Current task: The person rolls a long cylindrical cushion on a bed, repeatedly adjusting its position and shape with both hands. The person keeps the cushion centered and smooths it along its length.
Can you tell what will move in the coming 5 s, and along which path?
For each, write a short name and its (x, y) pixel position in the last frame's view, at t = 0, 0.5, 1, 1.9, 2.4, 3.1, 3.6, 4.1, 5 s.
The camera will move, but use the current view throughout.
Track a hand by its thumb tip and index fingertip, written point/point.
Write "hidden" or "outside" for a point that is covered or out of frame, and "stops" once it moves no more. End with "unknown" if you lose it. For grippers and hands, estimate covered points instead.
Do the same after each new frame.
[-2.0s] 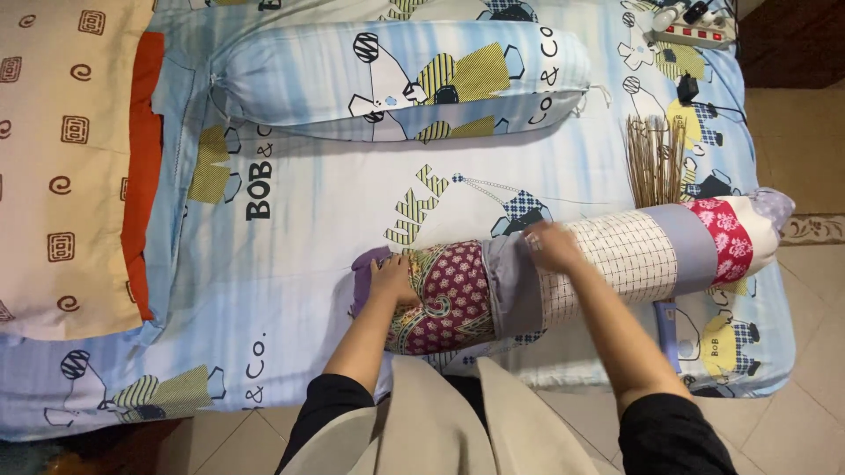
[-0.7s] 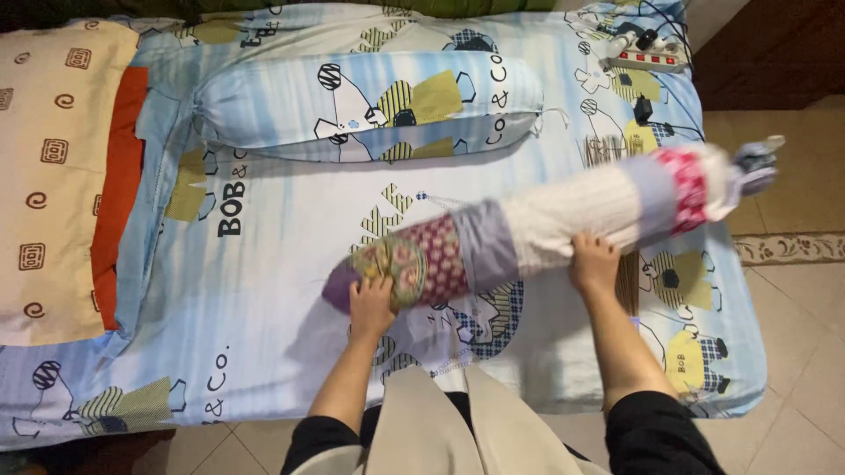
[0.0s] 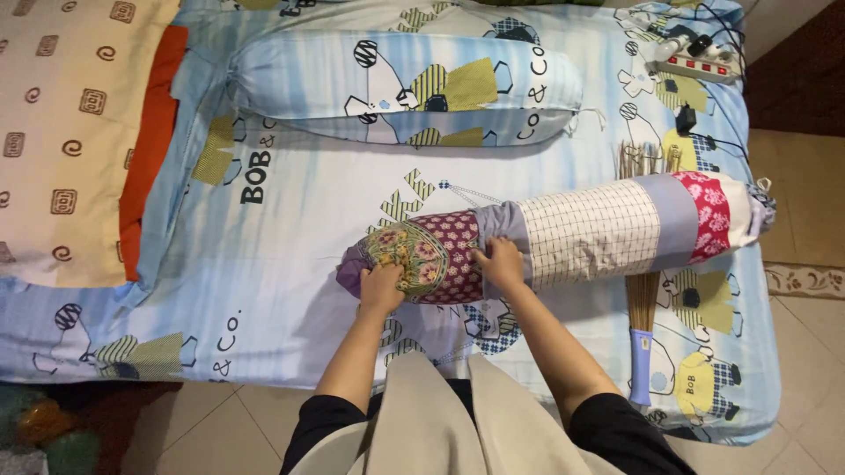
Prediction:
patchwork bolster cushion: (554, 239) (548, 243) (524, 246) (507, 242) (508, 255) (507, 263) (508, 266) (511, 266) (494, 274)
left hand: (398, 292)/(401, 274) (391, 282)/(394, 256) (383, 279)/(386, 258) (375, 286)/(384, 265) (387, 268)/(389, 227) (383, 290)/(381, 244) (387, 296)/(380, 260) (370, 288)/(375, 259) (371, 280)/(367, 244)
right hand: (472, 253)/(486, 250) (481, 251)/(489, 257) (449, 258)/(455, 264) (437, 254)/(443, 261) (442, 295)/(450, 303) (444, 270)/(463, 271) (443, 271)/(450, 274) (445, 297)/(449, 303) (420, 275)/(431, 276)

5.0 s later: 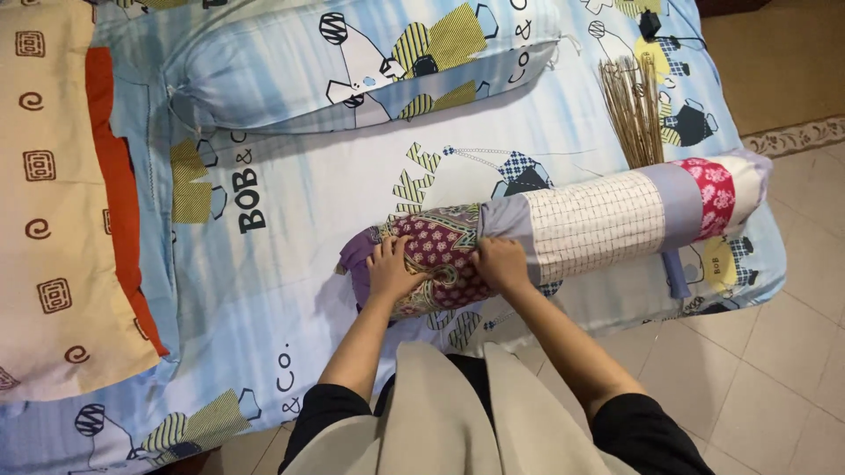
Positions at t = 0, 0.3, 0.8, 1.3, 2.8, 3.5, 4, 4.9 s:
patchwork bolster cushion: (554, 232) (563, 237) (565, 242) (568, 245) (576, 177) (570, 183) (564, 186) (566, 194)
left hand: (429, 275)/(411, 239) (432, 280)/(417, 244) (428, 287)/(418, 253) (416, 253)/(405, 224) (443, 246)/(427, 211) (438, 248)/(430, 217) (436, 244)/(422, 201) (436, 253)/(424, 215)
right hand: (473, 253)/(484, 251) (469, 235)/(474, 239) (466, 233)/(475, 235) (565, 236)/(575, 180) (517, 201)/(522, 191) (497, 226)/(504, 221) (484, 218)/(491, 215) (478, 221)/(487, 222)

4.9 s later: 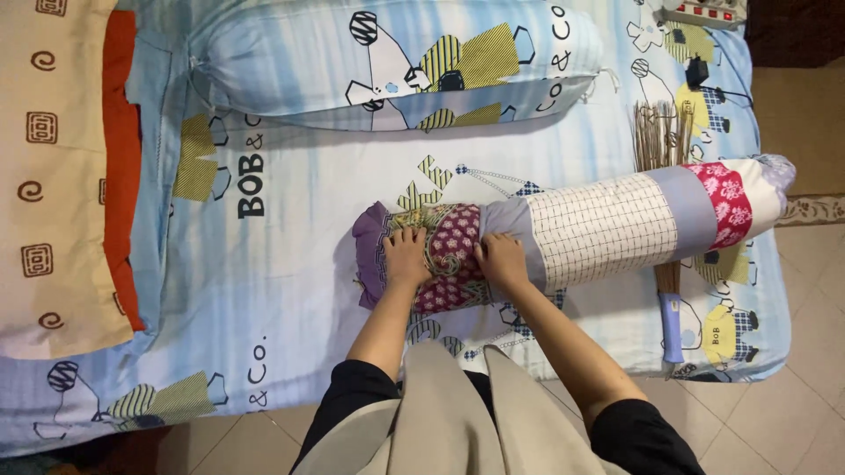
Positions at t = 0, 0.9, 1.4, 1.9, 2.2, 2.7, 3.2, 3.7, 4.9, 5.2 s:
patchwork bolster cushion: (568, 235) (572, 239) (581, 242) (591, 261) (598, 275) (610, 231) (603, 240) (585, 253) (520, 248) (521, 250)
left hand: (426, 271)/(421, 230) (425, 277)/(418, 239) (429, 256)/(418, 260) (439, 289)/(419, 237) (444, 289)/(433, 253) (454, 255)/(465, 230) (452, 278)/(448, 235) (437, 282)/(435, 244) (328, 245)/(335, 227) (371, 239)/(363, 217)
right hand: (474, 246)/(483, 248) (471, 263)/(478, 265) (534, 242)/(535, 199) (532, 284)/(541, 222) (554, 275)/(560, 258) (584, 243)/(591, 220) (510, 235)/(522, 230) (488, 252)/(500, 250) (581, 286)/(584, 248) (650, 301)/(676, 260)

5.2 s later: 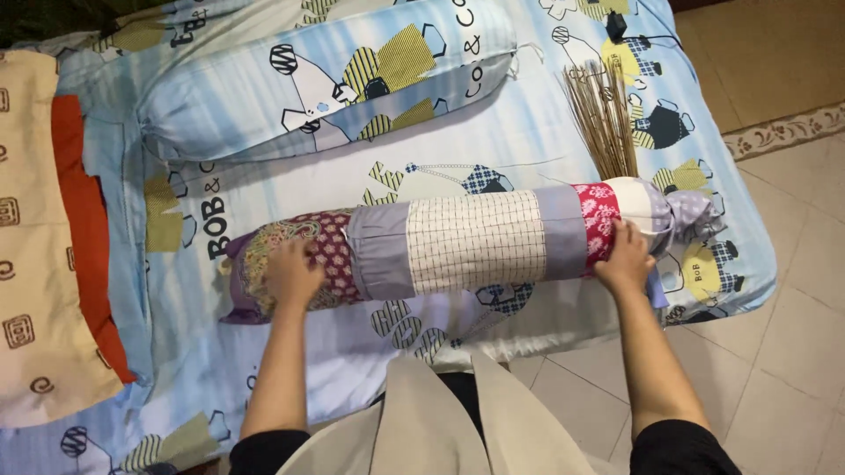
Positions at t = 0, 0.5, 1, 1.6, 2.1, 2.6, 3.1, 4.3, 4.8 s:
patchwork bolster cushion: (462, 243) (464, 245) (460, 235) (472, 240) (466, 242) (503, 232) (498, 231) (492, 239) (485, 247)
left hand: (319, 265)/(307, 245) (536, 273)/(529, 227) (560, 232)/(562, 210) (557, 233)/(557, 206) (559, 240)/(559, 215) (602, 228)/(602, 181) (450, 268)/(441, 243) (352, 296)/(338, 249) (349, 304)/(341, 264)
right hand: (600, 264)/(615, 218) (632, 253)/(631, 224) (656, 205)/(647, 192) (762, 190)/(758, 189) (676, 224)/(688, 183) (723, 159)/(718, 165) (631, 183)/(630, 171) (413, 266)/(430, 254) (400, 247)/(414, 236)

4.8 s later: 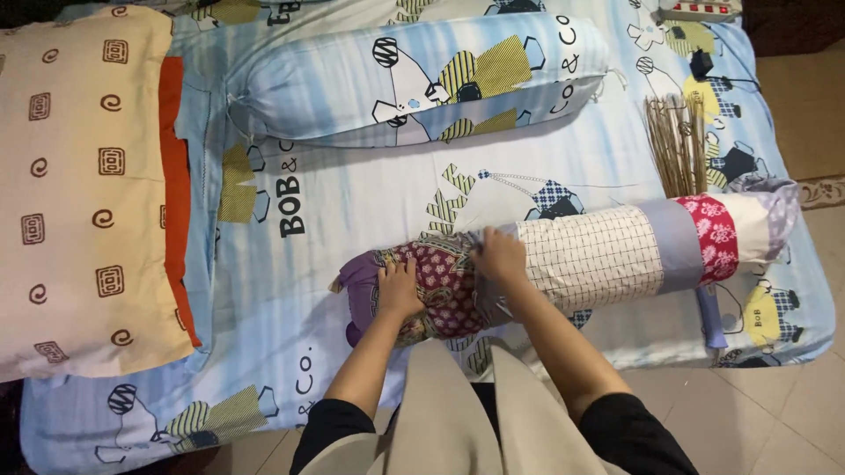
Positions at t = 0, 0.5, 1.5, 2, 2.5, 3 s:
patchwork bolster cushion: (565, 263) (568, 271) (581, 213) (569, 215) (565, 219) (561, 233)
left hand: (417, 300)/(413, 260) (409, 299)/(412, 267) (443, 304)/(446, 276) (439, 293)/(428, 240) (439, 286)/(440, 247) (442, 304)/(438, 263)
right hand: (475, 251)/(490, 242) (541, 259)/(538, 220) (616, 231)/(620, 224) (486, 248)/(501, 231) (480, 259)/(491, 253) (472, 265)/(481, 260)

